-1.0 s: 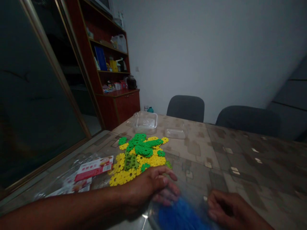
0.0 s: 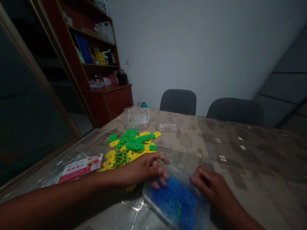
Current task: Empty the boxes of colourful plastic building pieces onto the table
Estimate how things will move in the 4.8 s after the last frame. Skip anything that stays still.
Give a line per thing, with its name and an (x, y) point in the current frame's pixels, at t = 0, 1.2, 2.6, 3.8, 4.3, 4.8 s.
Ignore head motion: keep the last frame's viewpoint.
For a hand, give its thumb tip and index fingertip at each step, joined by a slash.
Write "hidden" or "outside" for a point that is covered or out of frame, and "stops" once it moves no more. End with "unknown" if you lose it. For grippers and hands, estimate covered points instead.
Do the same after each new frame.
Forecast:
clear plastic box: (177, 199) (176, 202) (184, 203) (183, 196) (183, 196) (185, 198)
clear plastic lid: (177, 195) (176, 198) (184, 199) (183, 191) (183, 191) (184, 194)
blue plastic building pieces: (175, 200) (176, 200) (182, 204) (182, 196) stops
left hand: (167, 171)/(169, 165) (182, 192)/(178, 175) (176, 191)/(171, 172) (168, 186)/(172, 167) (167, 200)/(173, 158) (167, 189)/(176, 160)
right hand: (191, 176)/(201, 188) (199, 186)/(203, 184) (207, 184)/(210, 183) (197, 224)/(198, 205) (202, 219)/(201, 213) (205, 225)/(203, 217)

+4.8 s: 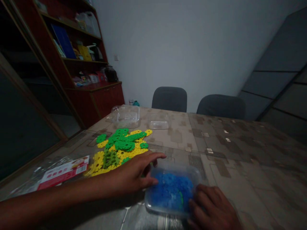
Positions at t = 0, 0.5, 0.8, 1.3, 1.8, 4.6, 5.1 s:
clear plastic box: (173, 192) (178, 201) (178, 200) (179, 203) (166, 205) hidden hidden
clear plastic lid: (173, 188) (179, 196) (177, 195) (178, 197) (162, 197) hidden hidden
blue plastic building pieces: (171, 191) (175, 200) (174, 200) (174, 203) (158, 207) hidden hidden
left hand: (155, 185)/(165, 156) (163, 172)/(163, 171) (156, 172)/(162, 175) (157, 200)/(164, 187) (152, 199)/(158, 182) unknown
right hand: (192, 213)/(190, 206) (175, 168)/(170, 167) (172, 166)/(174, 174) (167, 177)/(172, 178) (158, 183)/(150, 170) unknown

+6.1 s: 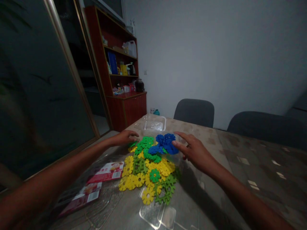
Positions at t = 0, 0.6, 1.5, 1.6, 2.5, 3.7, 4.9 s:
clear plastic box: (167, 144) (180, 144) (186, 156) (198, 152) (187, 134) stops
blue plastic building pieces: (164, 144) (165, 152) (165, 152) (165, 152) (165, 152) (166, 151) (171, 151)
left hand: (136, 140)/(139, 138) (138, 140)/(137, 140) (101, 178)/(112, 162) (97, 181)/(109, 164) (124, 155)/(129, 149) (138, 171)/(138, 156) (173, 220)/(183, 190)
right hand: (173, 142)/(173, 133) (181, 156)/(180, 141) (204, 151)/(196, 153) (215, 148)/(207, 149) (204, 133)/(202, 131) (173, 154)/(172, 149) unknown

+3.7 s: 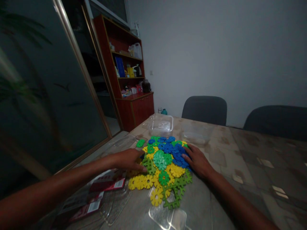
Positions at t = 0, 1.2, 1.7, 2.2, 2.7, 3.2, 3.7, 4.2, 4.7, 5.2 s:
left hand: (146, 171)/(147, 156) (184, 223)/(194, 193) (186, 217)/(198, 203) outside/(202, 205) (208, 223)/(213, 219) (211, 227)/(214, 219) outside/(222, 224) outside/(221, 225) (204, 229)/(201, 222) (202, 226)/(200, 220)

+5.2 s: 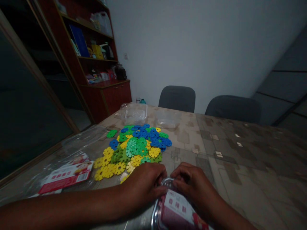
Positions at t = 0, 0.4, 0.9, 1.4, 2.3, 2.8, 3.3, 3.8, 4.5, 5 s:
labelled clear box of red pieces: (178, 208) (176, 210) (175, 212) (177, 215) (164, 217) (165, 222) (166, 221) (169, 223) stops
left hand: (163, 191)/(162, 187) (162, 192)/(162, 186) (164, 195)/(163, 183) (160, 199)/(159, 189) (161, 197)/(164, 194) (170, 219)/(165, 205) (163, 207)/(161, 200) (170, 198)/(162, 198) (169, 221)/(164, 201) (168, 225)/(162, 206)
right hand: (176, 183)/(172, 184) (175, 185)/(173, 187) (177, 188)/(174, 188) (168, 186)/(167, 189) (179, 208)/(177, 204) (177, 219)/(175, 209) (177, 212)/(174, 203) (178, 214)/(177, 205) (178, 221)/(176, 211) (176, 223)/(177, 213)

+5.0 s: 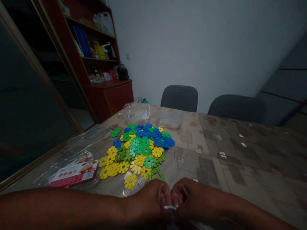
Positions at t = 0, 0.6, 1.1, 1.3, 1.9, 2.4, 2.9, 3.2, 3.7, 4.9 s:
labelled clear box of red pieces: (173, 222) (174, 223) (185, 223) (188, 222) (187, 221) (185, 220) (181, 224) (180, 224) (175, 219) (172, 228)
left hand: (172, 224)/(166, 205) outside/(167, 216) (179, 223)/(174, 213) (181, 222)/(178, 208) (175, 213)/(172, 198) (179, 210)/(173, 198) (179, 219)/(177, 208) (182, 219)/(178, 206) (176, 208)/(177, 198) outside/(161, 222)
right hand: (181, 222)/(182, 212) (182, 221)/(180, 211) (183, 212)/(183, 204) (186, 215)/(184, 206) (187, 211)/(183, 200) (184, 211)/(182, 200) (193, 228)/(189, 215) (189, 220)/(189, 215) (186, 211)/(183, 204) outside/(184, 224)

